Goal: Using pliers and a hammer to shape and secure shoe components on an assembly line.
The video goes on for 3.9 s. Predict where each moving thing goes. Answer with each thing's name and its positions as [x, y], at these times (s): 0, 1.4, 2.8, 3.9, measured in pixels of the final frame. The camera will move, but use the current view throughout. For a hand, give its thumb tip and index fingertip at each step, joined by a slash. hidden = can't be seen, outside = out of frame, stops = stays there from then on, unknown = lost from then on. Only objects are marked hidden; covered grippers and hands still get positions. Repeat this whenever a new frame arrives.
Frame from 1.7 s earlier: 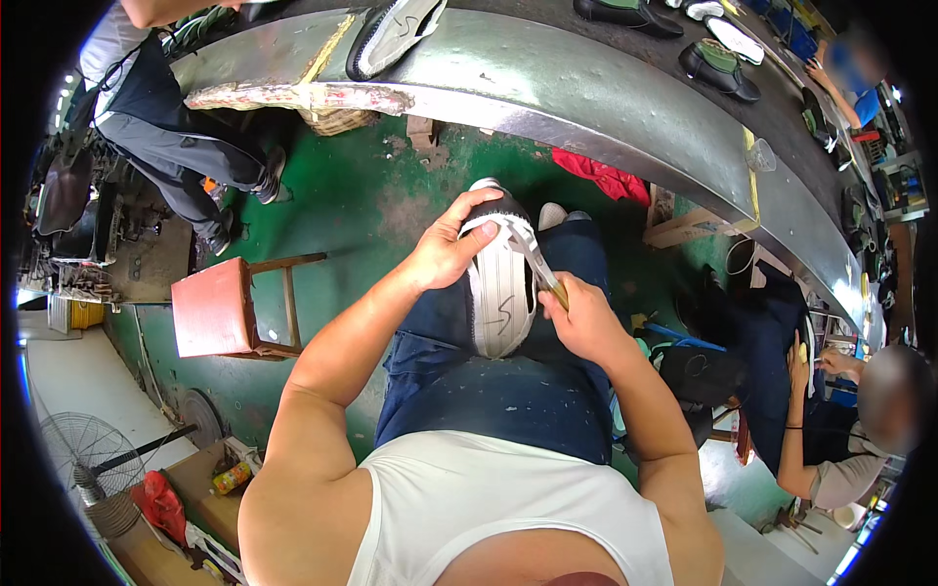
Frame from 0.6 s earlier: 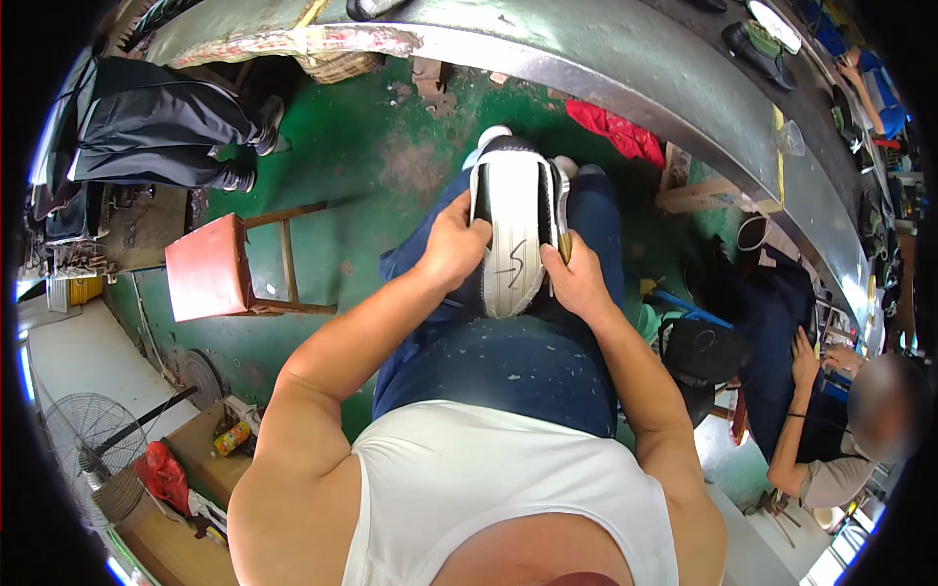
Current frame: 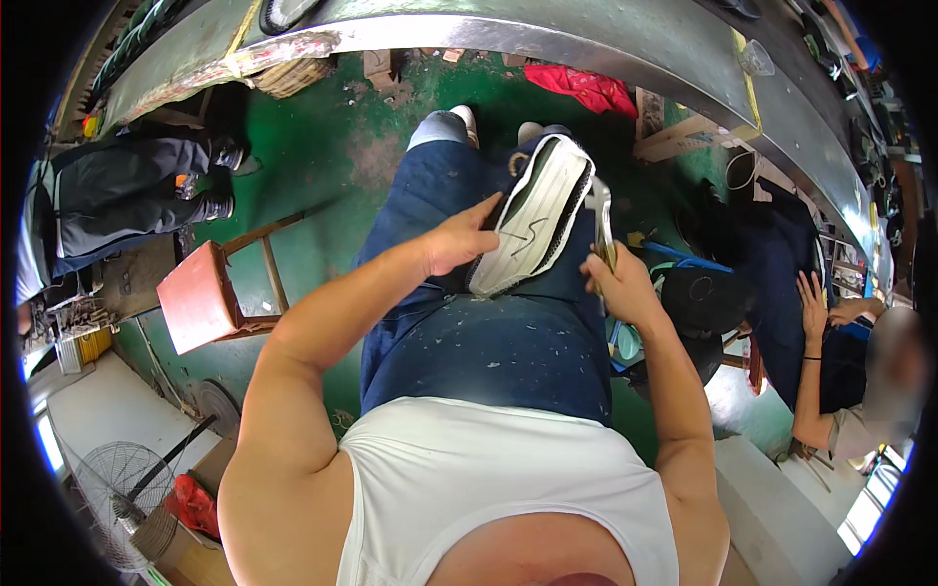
metal lasting pliers with hammer head: [604, 237] [581, 224] [608, 238] [563, 220]
black shoe on green last, white insole marked 5: [531, 220] [535, 212] [533, 194] [519, 213]
left hand: [500, 243]/[513, 196] [525, 223]/[548, 189] [598, 143]/[568, 106] [530, 174]/[519, 152]
right hand: [588, 263]/[593, 255] [589, 257]/[590, 250] [590, 265]/[590, 253] [558, 244]/[550, 241]

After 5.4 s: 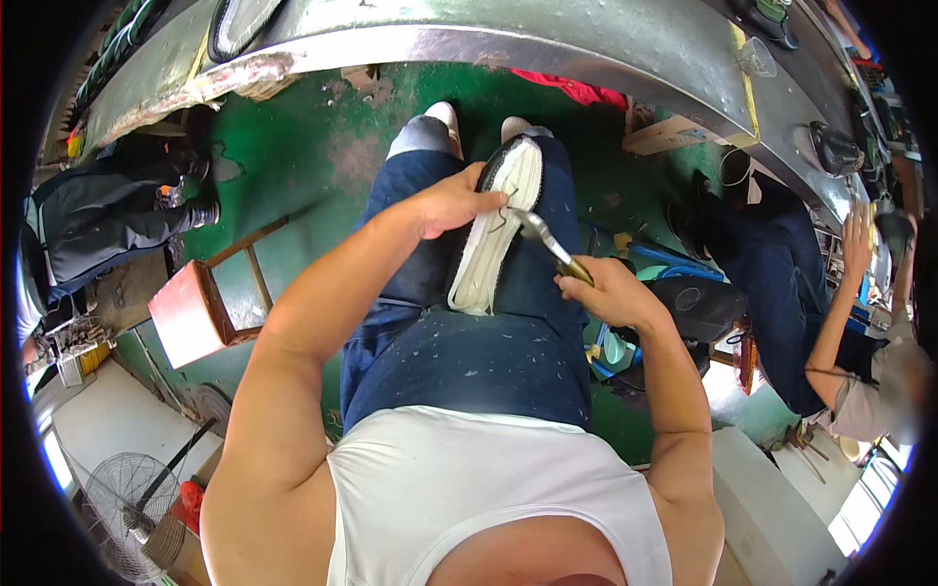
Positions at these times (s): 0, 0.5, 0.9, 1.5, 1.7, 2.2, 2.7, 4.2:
metal lasting pliers with hammer head: [554, 246] [503, 254] [525, 268] [518, 273] [505, 281] [514, 314] [533, 265] [564, 247]
black shoe on green last, white insole marked 5: [495, 227] [490, 230] [500, 232] [501, 231] [497, 230] [506, 225] [505, 228] outside
black shoe on green last, white insole marked 5: [243, 25] [243, 25] [243, 25] [243, 25] [243, 25] [243, 25] [243, 25] [260, 15]
left hand: [508, 200]/[509, 179] [502, 199]/[503, 183] [499, 228]/[501, 183] [506, 226]/[496, 184] [505, 224]/[495, 185] [496, 245]/[476, 189] [489, 300]/[465, 217] outside
right hand: [563, 279]/[568, 279] [530, 278]/[540, 262] [535, 301]/[542, 286] [558, 300]/[557, 263] [540, 301]/[543, 283] [552, 332]/[550, 323] [537, 302]/[543, 301] [578, 252]/[552, 268]

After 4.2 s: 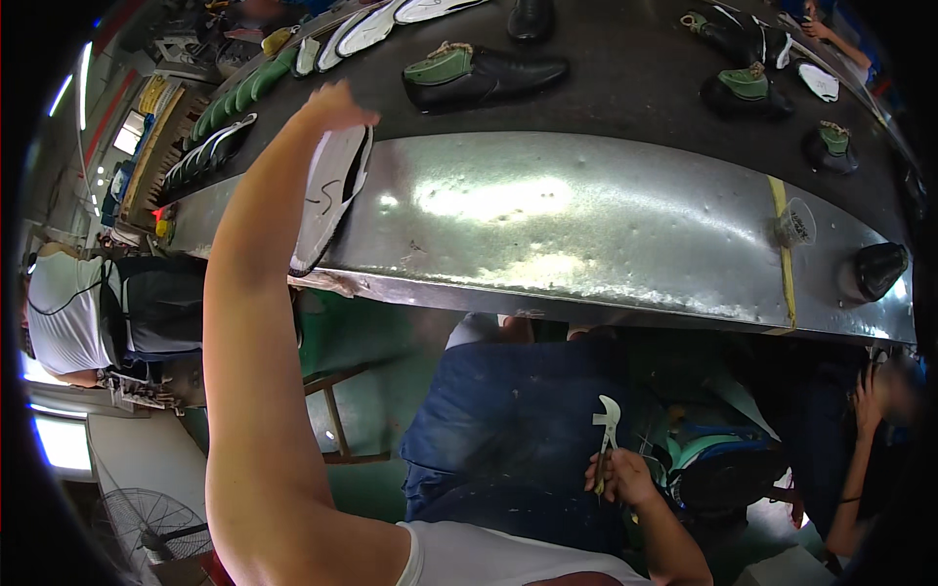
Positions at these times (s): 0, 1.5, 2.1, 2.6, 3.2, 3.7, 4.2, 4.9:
metal lasting pliers with hammer head: [605, 442] [528, 474] [526, 412] [572, 491] [551, 477] [582, 441] [606, 452] [545, 461]
black shoe on green last, white insole marked 5: [331, 193] [489, 463] [488, 445] [477, 478] [488, 533] [527, 457] [538, 454] [543, 426]
left hand: [367, 97]/[348, 74] [492, 419]/[499, 369] [481, 390]/[482, 362] [477, 463]/[473, 410] [505, 545]/[483, 515] [512, 440]/[522, 410] [514, 473]/[546, 415] [505, 404]/[525, 397]
right hand: [617, 448]/[593, 460] [543, 490]/[516, 482] [531, 442]/[539, 430] [560, 513]/[563, 495] [523, 508]/[523, 481] [549, 443]/[569, 432] [591, 486]/[602, 470] [554, 487]/[565, 469]

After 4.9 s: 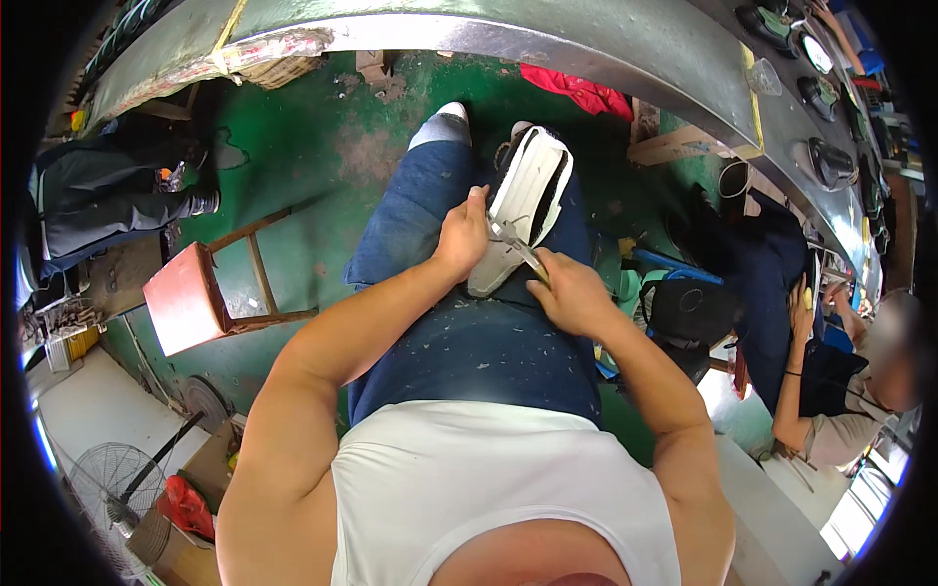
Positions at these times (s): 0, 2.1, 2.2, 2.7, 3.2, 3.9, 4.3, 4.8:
metal lasting pliers with hammer head: [523, 252] [606, 240] [604, 244] [562, 221] [542, 230] [586, 184] [573, 245] [558, 272]
black shoe on green last, white insole marked 5: [519, 209] [541, 172] [518, 209] [523, 225] [510, 219] [515, 222] [512, 222] [520, 227]
left hand: [475, 187]/[490, 190] [582, 132]/[551, 74] [564, 120]/[537, 118] [503, 179]/[515, 185] [516, 180]/[506, 176] [533, 190]/[516, 186] [534, 193]/[515, 189] [532, 219]/[511, 182]
right hand: [536, 283]/[546, 261] [588, 263]/[585, 253] [590, 269]/[587, 257] [583, 257]/[588, 228] [536, 254]/[538, 266] [585, 214]/[578, 228] [586, 271]/[599, 274] [568, 295]/[572, 287]

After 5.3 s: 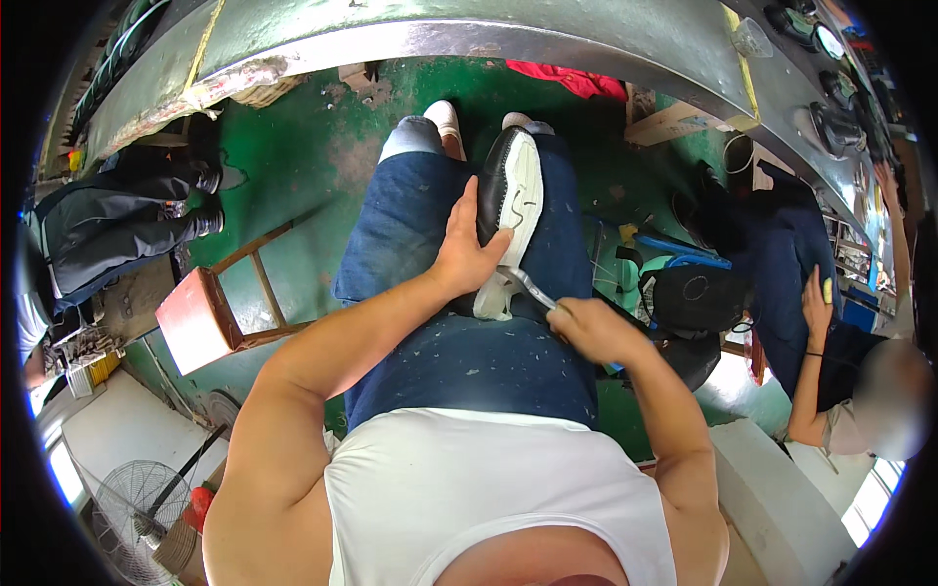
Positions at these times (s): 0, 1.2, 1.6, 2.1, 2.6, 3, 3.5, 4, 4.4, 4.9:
metal lasting pliers with hammer head: [535, 293] [581, 262] [555, 300] [564, 281] [578, 236] [579, 207] [572, 196] [575, 191] [585, 193] hidden
black shoe on green last, white insole marked 5: [507, 217] [533, 124] [519, 102] outside outside outside outside stops
left hand: [502, 236]/[469, 182] [461, 141]/[527, 142] [462, 105]/[522, 119] outside outside outside outside outside outside outside
right hand: [550, 318]/[564, 314] [587, 273]/[572, 287] [561, 322]/[581, 309] [568, 301]/[580, 286] [585, 258]/[593, 254] [588, 226]/[596, 231] [587, 215]/[595, 228] [587, 209]/[596, 228] [597, 211]/[606, 228] [594, 195]/[592, 210]

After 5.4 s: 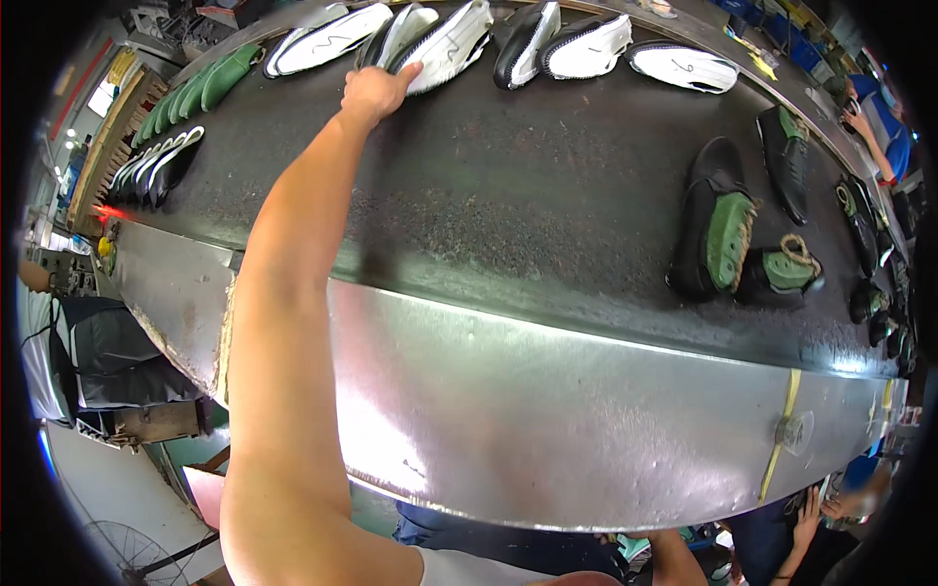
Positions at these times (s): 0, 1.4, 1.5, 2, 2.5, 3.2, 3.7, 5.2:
metal lasting pliers with hammer head: hidden [559, 558] [565, 561] [578, 534] outside outside [492, 580] [488, 580]
black shoe on green last, white insole marked 2: [446, 47] [326, 442] [371, 527] outside outside outside outside outside
black shoe on green last, white insole marked 2: [396, 40] [268, 314] stops
left hand: [418, 68]/[376, 80] [369, 392]/[336, 283] [394, 479]/[356, 365] outside/[507, 563] [485, 572]/[478, 562] [443, 573]/[430, 574] outside/[453, 585] [444, 572]/[455, 555]
right hand: [594, 518]/[591, 521] [554, 576]/[555, 575] [558, 579]/[558, 577] [561, 556]/[567, 540] outside/[558, 583] outside outside/[498, 578] outside

